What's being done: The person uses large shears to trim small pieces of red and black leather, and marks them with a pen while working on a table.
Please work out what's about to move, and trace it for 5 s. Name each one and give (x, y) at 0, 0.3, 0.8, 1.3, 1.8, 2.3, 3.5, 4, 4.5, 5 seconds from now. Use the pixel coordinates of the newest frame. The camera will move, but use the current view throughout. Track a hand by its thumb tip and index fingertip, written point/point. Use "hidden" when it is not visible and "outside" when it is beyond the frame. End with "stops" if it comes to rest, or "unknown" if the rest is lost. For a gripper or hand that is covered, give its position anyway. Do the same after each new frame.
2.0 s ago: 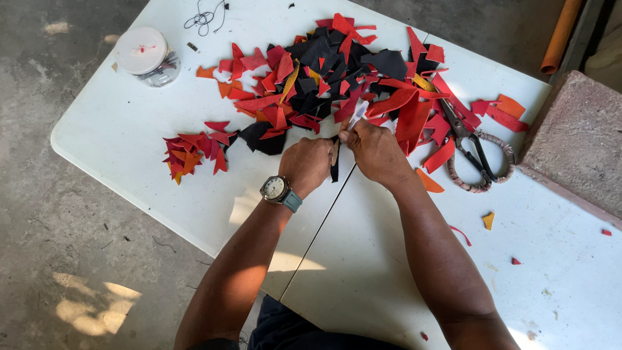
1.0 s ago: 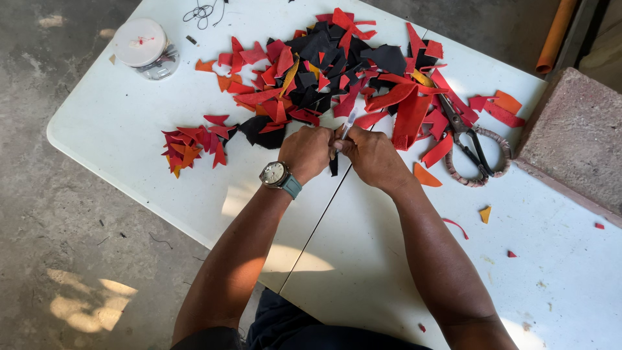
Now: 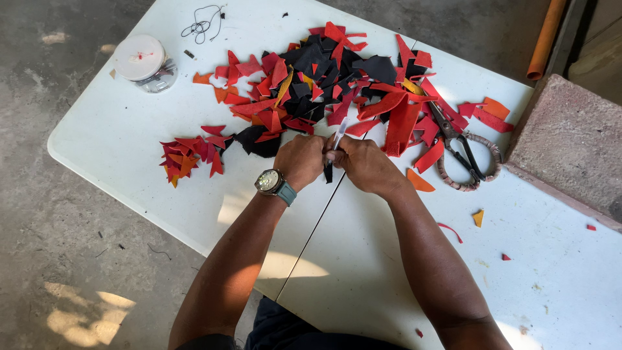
large shears with wrapped handles: (450, 134) (450, 134) (450, 134) (450, 134) (450, 132) (466, 114) (345, 161) (348, 163) (361, 179) (364, 181)
clear ballpoint pen: (338, 137) (338, 136) (350, 141) (357, 149) stops
black leather piece: (328, 166) (328, 166) (327, 159) (328, 155) (324, 142) (322, 104) (319, 99) (322, 106) (326, 112) (343, 120)
small beige template: hidden hidden (323, 152) (341, 139) (341, 139) (341, 139) (341, 139) (341, 139) (341, 139) hidden
left hand: (328, 155)/(323, 154) (327, 153)/(324, 152) (322, 156)/(315, 148) (326, 144)/(315, 133) (325, 148)/(318, 140) (320, 119)/(312, 106) (326, 103)/(320, 105) (332, 110)/(324, 110) (329, 122)/(330, 115) (345, 132)/(337, 117)
right hand: (328, 154)/(332, 152) (329, 151)/(332, 151) (341, 158)/(358, 157) (408, 143)/(410, 136) (458, 163)/(467, 138) (438, 137)/(459, 132) (326, 185)/(328, 178) (326, 174)/(333, 183) (346, 197)/(348, 207) (350, 201)/(351, 191)

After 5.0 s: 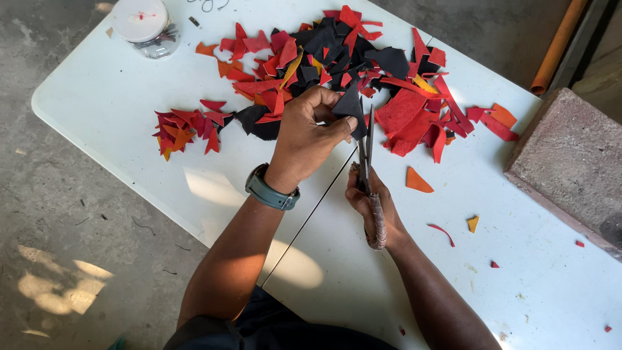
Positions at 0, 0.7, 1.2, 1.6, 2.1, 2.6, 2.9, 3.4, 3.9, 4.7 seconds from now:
black leather piece: (352, 108) (353, 118) (354, 128) (355, 128) (370, 144) (344, 112) (350, 118) (359, 112) stops
left hand: (353, 121)/(346, 104) (349, 113)/(353, 116) (350, 124)/(351, 127) (352, 126)/(353, 131) (365, 139)/(370, 140) (353, 126)/(354, 121) (342, 127)/(340, 111) (354, 121)/(352, 104) stops
right hand: (348, 194)/(350, 183) (355, 197)/(356, 197) (356, 194)/(358, 193) (355, 194)/(361, 197) (357, 188)/(358, 192) (361, 192)/(366, 190) (350, 189)/(353, 198) (353, 188)/(355, 201) (353, 191)/(352, 179) (367, 196)/(373, 196)

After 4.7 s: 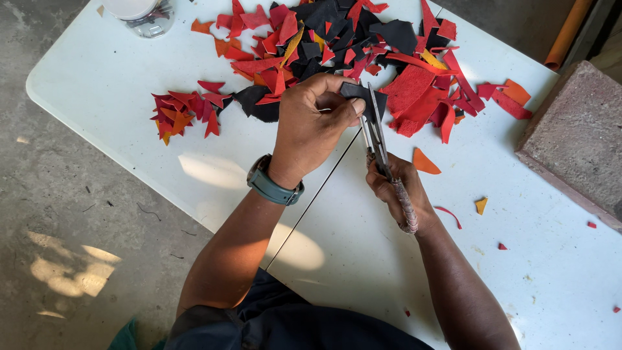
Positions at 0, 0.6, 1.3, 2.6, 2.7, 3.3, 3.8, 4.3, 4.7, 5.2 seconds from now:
large shears with wrapped handles: (384, 162) (381, 168) (386, 159) (390, 153) (391, 153) (427, 137) (425, 135) (379, 162) stops
black leather piece: (363, 99) (368, 120) (384, 116) (388, 113) (384, 116) (363, 148) (372, 136) (365, 95) (369, 98) (371, 101)
left hand: (362, 103)/(357, 88) (366, 120)/(361, 113) (368, 126)/(357, 128) (386, 106)/(384, 110) (383, 106)/(379, 108) (367, 152)/(370, 125) (367, 137)/(366, 132) (360, 95)/(348, 72) (361, 99)/(348, 81) (364, 99)/(353, 83)
right hand: (371, 183)/(377, 183) (365, 189)/(367, 178) (367, 182)/(369, 178) (371, 174)/(373, 177) (373, 175)/(372, 177) (386, 157)/(389, 163) (381, 155)/(393, 165) (365, 179)/(365, 174) (360, 176)/(369, 173) (362, 171)/(374, 186)

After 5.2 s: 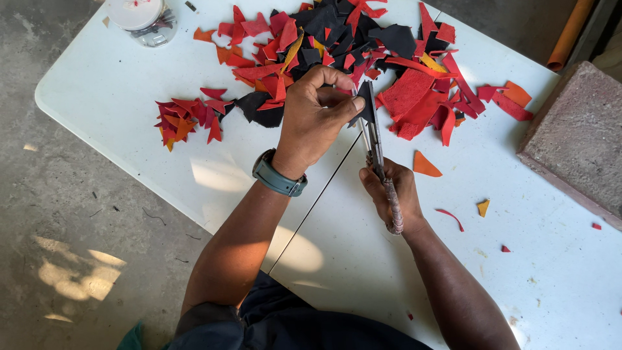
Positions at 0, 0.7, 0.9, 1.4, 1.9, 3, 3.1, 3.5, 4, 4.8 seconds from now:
large shears with wrapped handles: (379, 161) (378, 157) (382, 151) (405, 142) (402, 142) (455, 127) stops
clear ballpoint pen: (363, 128) (363, 128) (363, 128) (363, 128) (363, 128) (363, 128) (363, 128) (363, 128) (363, 128) (349, 122)
black leather piece: (365, 103) (367, 124) (364, 122) (350, 129) (344, 127) (223, 122) stops
small beige template: (345, 116) (345, 116) (345, 116) (345, 116) (345, 116) (345, 116) (345, 116) (345, 122) (343, 128) (344, 140)
left hand: (360, 101)/(349, 86) (366, 108)/(367, 112) (361, 109)/(360, 109) (342, 132)/(335, 84) (338, 124)/(336, 109) (315, 129)/(308, 126) (337, 129)/(326, 115) (351, 127)/(342, 112) (346, 125)/(344, 126) (340, 134)/(338, 133)
right hand: (361, 173)/(373, 187) (364, 169)/(370, 180) (367, 162)/(374, 181) (384, 156)/(385, 168) (380, 155)/(385, 172) (452, 154)/(464, 144) (449, 156)/(463, 142) (445, 157)/(472, 138) (376, 146)/(390, 131) (352, 146)/(356, 133)

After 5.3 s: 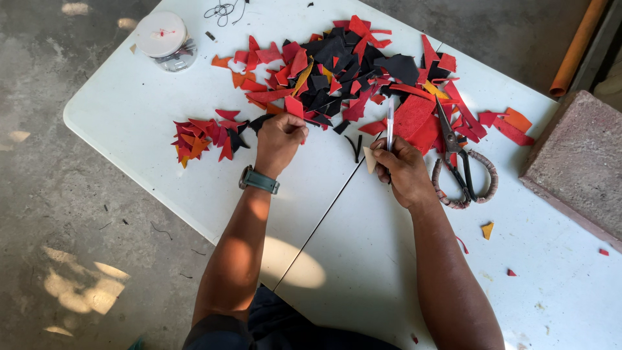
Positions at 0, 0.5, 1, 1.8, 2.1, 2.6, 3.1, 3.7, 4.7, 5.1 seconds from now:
clear ballpoint pen: (391, 131) (390, 133) (390, 133) (386, 135) (390, 132) (360, 122) (355, 115) (397, 118) (358, 147) (357, 128)
small beige template: (370, 159) (368, 157) (365, 156) (359, 159) (360, 157) (342, 154) (339, 150) (339, 150) (339, 143) (339, 125)
small red leather piece: (294, 107) (337, 141) (334, 150) (340, 162) (340, 170) (339, 162) (339, 157) (339, 155) (339, 149) (340, 131)
left hand: (307, 127)/(304, 122) (326, 154)/(330, 134) (324, 153)/(321, 151) (342, 168)/(335, 163) (345, 187)/(331, 159) (342, 175)/(335, 141) (341, 167)/(336, 138) (340, 167)/(337, 141) (340, 158)/(332, 135) (341, 139)/(335, 115)
right hand: (376, 151)/(374, 149) (375, 151)/(373, 148) (372, 155)/(374, 152) (366, 158)/(369, 149) (368, 156)/(375, 144) (345, 148)/(357, 136) (344, 145)/(353, 135) (393, 123)/(372, 127) (338, 177)/(350, 129) (337, 157)/(352, 110)

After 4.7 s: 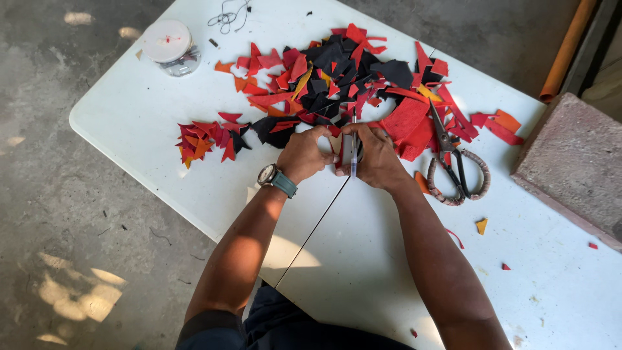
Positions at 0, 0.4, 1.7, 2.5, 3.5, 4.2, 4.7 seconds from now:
clear ballpoint pen: (355, 148) (353, 129) (359, 110) (355, 114) (353, 121) (360, 115) (360, 115)
small beige template: (336, 144) (336, 126) (339, 113) (340, 116) stops
small red leather piece: (336, 151) (336, 132) (340, 118) (338, 121) (338, 119) (338, 111) (339, 109)
left hand: (337, 159)/(329, 137) (337, 141)/(331, 118) (341, 129)/(333, 107) (340, 131)/(334, 110) (338, 133)/(331, 111) (339, 130)/(334, 105) (341, 132)/(335, 116)
right hand: (335, 178)/(346, 132) (334, 159)/(348, 113) (342, 128)/(354, 92) (338, 142)/(349, 100) (339, 144)/(346, 111) (342, 144)/(353, 99) (342, 142)/(355, 101)

